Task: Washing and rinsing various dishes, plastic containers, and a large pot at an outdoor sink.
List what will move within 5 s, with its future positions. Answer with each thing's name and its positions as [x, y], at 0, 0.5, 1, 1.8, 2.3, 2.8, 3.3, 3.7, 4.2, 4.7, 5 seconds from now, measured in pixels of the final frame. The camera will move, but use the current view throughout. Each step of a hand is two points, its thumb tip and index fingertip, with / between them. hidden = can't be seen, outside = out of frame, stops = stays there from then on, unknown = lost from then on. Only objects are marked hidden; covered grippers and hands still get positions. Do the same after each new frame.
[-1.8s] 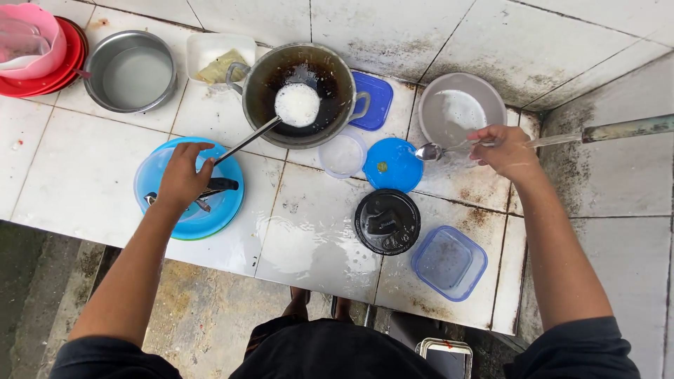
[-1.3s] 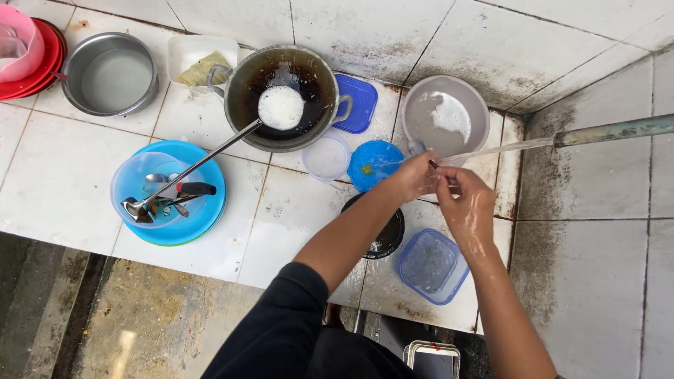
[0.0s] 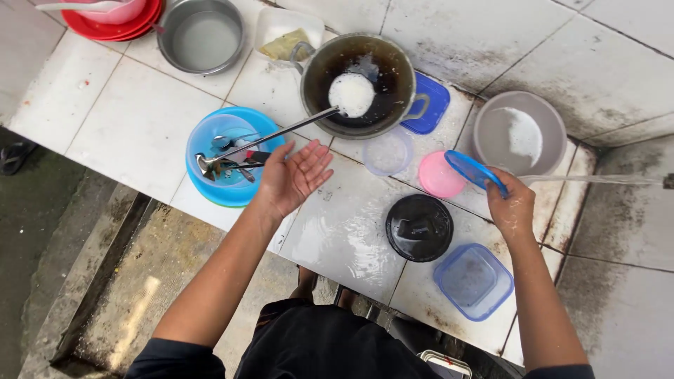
round blue lid: [476, 173] [488, 204] [523, 160] [536, 172] [481, 147] [445, 195] [572, 156] [570, 159] [335, 91] [218, 152] [166, 175]
round pink lid: [441, 175] [441, 175] [441, 175] [465, 186] [469, 177] [513, 172] [581, 173] [563, 172] [339, 110] [239, 168] [133, 187]
left hand: [290, 139]/[315, 141] [498, 179]/[486, 173] [504, 160]/[507, 150] [530, 194]/[550, 190] [441, 150]/[470, 137] [449, 166]/[446, 173] [552, 169]/[540, 172] [532, 172]/[534, 165] [313, 119]/[328, 111] [230, 179]/[239, 163] [143, 197]/[111, 191]
right hand: [489, 184]/[486, 171] [475, 225]/[496, 210] [439, 199]/[462, 179] [461, 199]/[470, 199] [495, 166]/[493, 164] [538, 185]/[544, 174] [525, 238]/[528, 227] [501, 241]/[502, 232] [455, 197]/[456, 189] [399, 190]/[398, 182] [276, 176]/[294, 168]

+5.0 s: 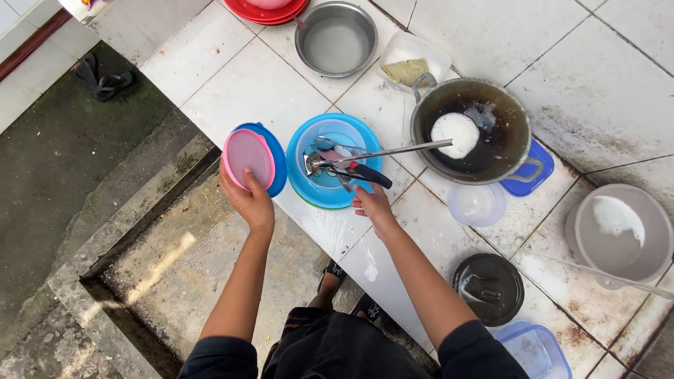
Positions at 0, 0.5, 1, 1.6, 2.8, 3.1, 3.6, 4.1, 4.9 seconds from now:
round blue lid: [269, 156] [293, 165] hidden hidden hidden hidden hidden hidden hidden
round pink lid: [249, 160] [273, 168] [340, 164] stops
translucent plastic bowl: [330, 151] [345, 144] [340, 151] [330, 142] [338, 146] [330, 155] [326, 155] [336, 167] [336, 167]
long steel ladle: [379, 154] [396, 143] [392, 157] [399, 143] [349, 187] [386, 120] [390, 126] stops
utensil with black and red handle: [357, 168] [374, 158] [368, 162] [369, 155] [365, 155] [350, 174] [355, 178] [357, 187] [357, 187]
small clear round container: [476, 202] [476, 202] [476, 202] [476, 202] [476, 202] [476, 202] [470, 201] [586, 271] [622, 292]
translucent blue square container: [532, 353] [532, 353] [532, 353] [532, 353] [532, 353] [532, 353] [532, 353] [532, 353] [544, 373]
left hand: [248, 170]/[226, 157] [267, 172]/[248, 154] [293, 141]/[306, 140] [360, 162]/[360, 127] [317, 147]/[323, 129] [326, 152]/[335, 138] [351, 147]/[361, 136] [499, 236]/[519, 230] [669, 279]/[621, 291]
right hand: [357, 186]/[371, 183] [371, 173]/[376, 173] [356, 178]/[361, 179] [420, 145]/[413, 148] [336, 171]/[349, 182] [374, 118]/[381, 135] [452, 226]/[458, 216] [559, 289]/[562, 287] [493, 350]/[509, 353]

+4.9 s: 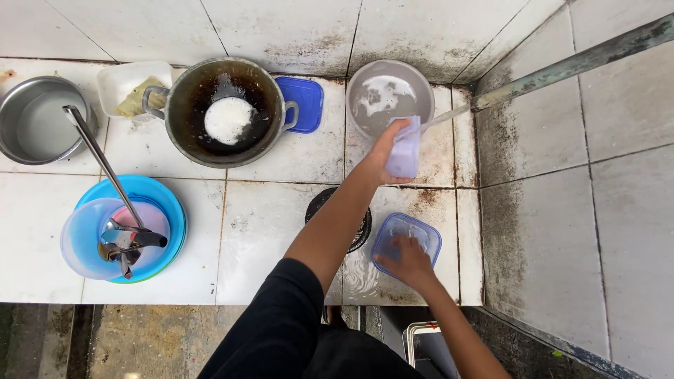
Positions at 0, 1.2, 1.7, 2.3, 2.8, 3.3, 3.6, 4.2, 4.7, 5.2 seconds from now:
translucent plastic bowl: [110, 238] [110, 238] [110, 238] [110, 238] [110, 238] [110, 238] [110, 238] [122, 228] [105, 227] [36, 216]
long steel ladle: [105, 168] [105, 168] [105, 168] [105, 168] [105, 168] [105, 168] [105, 168] [105, 168] [83, 156] [33, 130]
utensil with black and red handle: [138, 237] [138, 237] [138, 237] [138, 237] [138, 237] [138, 237] [138, 237] [138, 237] [108, 241] [23, 247]
small clear round container: [403, 146] [87, 227] [88, 221] [90, 231] [90, 231] [90, 231] [90, 231] [90, 231] [61, 230] outside
translucent blue square container: [406, 244] [356, 137] [355, 139] [361, 144] [360, 156] [389, 111] [382, 146] [387, 137] [324, 174] [134, 215]
left hand: [407, 117]/[409, 144] [77, 210]/[71, 221] [115, 222]/[120, 205] [203, 193]/[207, 182] [225, 218]/[228, 209] [165, 258]/[160, 253] [94, 276]/[82, 290] [125, 255]/[107, 257] [103, 261]/[80, 252] [29, 254]/[7, 236]
right hand: [374, 256]/[393, 245] [373, 174]/[365, 172] [377, 176]/[365, 175] [381, 172]/[381, 166] [397, 142]/[386, 148] [392, 152]/[382, 146] [390, 191]/[379, 184] [420, 162]/[405, 152] [359, 149]/[345, 161] [166, 240]/[157, 237]

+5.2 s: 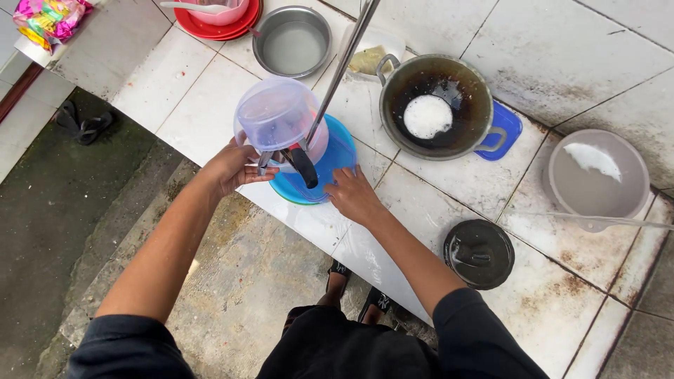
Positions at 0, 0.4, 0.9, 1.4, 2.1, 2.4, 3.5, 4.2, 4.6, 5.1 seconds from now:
translucent plastic bowl: [282, 131] [307, 152] [308, 162] [306, 151] [312, 151] [313, 150] [313, 145] [300, 145] [267, 135] [233, 134]
long steel ladle: [339, 72] [360, 106] [354, 232] [316, 241] [327, 244] [325, 242] [356, 221] [369, 199] [350, 158] [261, 205]
utensil with black and red handle: [296, 157] [316, 176] [309, 204] hidden hidden hidden [362, 217] [369, 154] [374, 112] [247, 97]
small clear round container: [275, 114] [298, 139] [302, 161] [307, 152] [309, 152] [309, 152] [308, 147] [290, 145] [251, 132] [217, 137]
translucent blue square container: [324, 163] [310, 160] stops
left hand: [255, 154]/[242, 131] [285, 176]/[274, 158] [284, 184]/[275, 175] [291, 188]/[286, 179] [303, 178]/[304, 180] [305, 178]/[309, 181] [312, 177]/[319, 170] [275, 160]/[266, 134] [252, 154]/[246, 133] [230, 166]/[221, 161]
right hand: [332, 196]/[329, 190] [343, 197]/[334, 189] [352, 200]/[344, 187] [313, 192]/[319, 186] [315, 198]/[315, 194] [319, 193]/[314, 196] [326, 169]/[334, 176] [332, 173]/[334, 179] [306, 144]/[326, 129] [237, 144]/[247, 118]

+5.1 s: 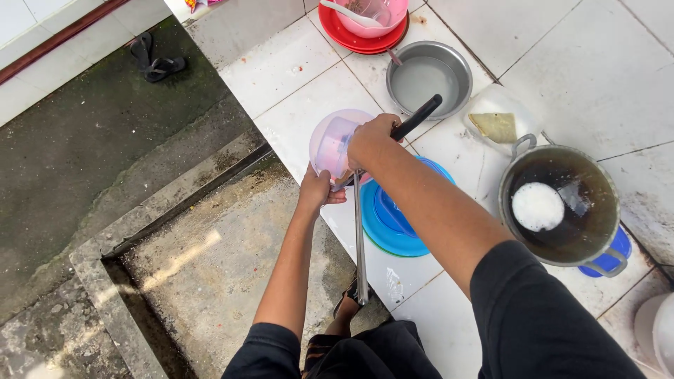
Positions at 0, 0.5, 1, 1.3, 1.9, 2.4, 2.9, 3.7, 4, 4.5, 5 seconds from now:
long steel ladle: [359, 232] [352, 215] [353, 187] [396, 173] [403, 171] stops
utensil with black and red handle: [402, 128] [392, 126] [371, 132] [375, 141] [370, 146] stops
dark blue square lid: [610, 255] [610, 255] [610, 255] [610, 255] [610, 255] [576, 256] [636, 356] outside outside outside [513, 281]
left hand: [326, 173]/[312, 161] [326, 175]/[320, 173] [329, 166]/[311, 168] [330, 170]/[310, 168] [343, 228]/[348, 218] [405, 247]/[410, 239] [478, 300]/[487, 297] outside outside outside [509, 319]/[549, 317]
right hand: [357, 162]/[370, 138] [357, 151]/[359, 133] [371, 218]/[366, 197] [394, 178]/[384, 166] [576, 291]/[579, 279] [546, 277]/[555, 274] [637, 378]/outside outside outside outside [547, 262]/[532, 251]

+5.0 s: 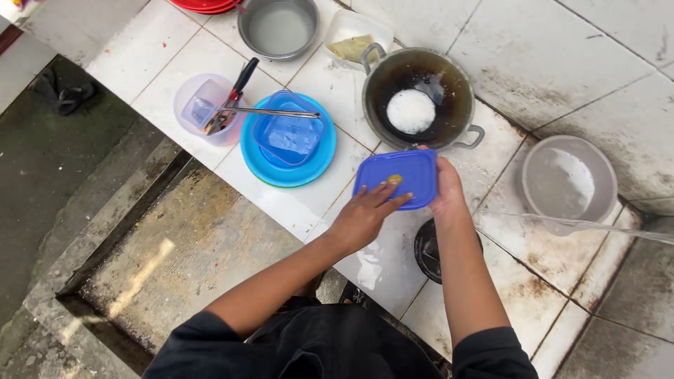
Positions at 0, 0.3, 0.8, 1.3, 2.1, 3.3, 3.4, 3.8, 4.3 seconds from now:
translucent blue square container: [289, 128] [291, 133] [308, 129] [293, 147] [276, 150] stops
dark blue square lid: [396, 180] [281, 205] [250, 178] [294, 152] [283, 154] stops
large grey plastic bowl: [569, 181] [569, 181] [569, 181] [569, 181] [554, 189] [550, 242] [556, 247] [541, 246] [581, 248]
left hand: [383, 209]/[410, 193] [282, 235]/[298, 224] [250, 211]/[256, 191] [260, 159]/[262, 175] [324, 180]/[321, 161] [400, 254]/[407, 246] [401, 256]/[408, 248] [414, 261]/[422, 254] [514, 257]/[501, 239]
right hand: [432, 157]/[421, 152] [319, 140]/[343, 135] [340, 126]/[351, 124] [324, 151]/[334, 147] [510, 223]/[522, 214] [603, 293]/[588, 278] [605, 303]/[581, 283] [581, 304]/[559, 282] [588, 290]/[597, 284]

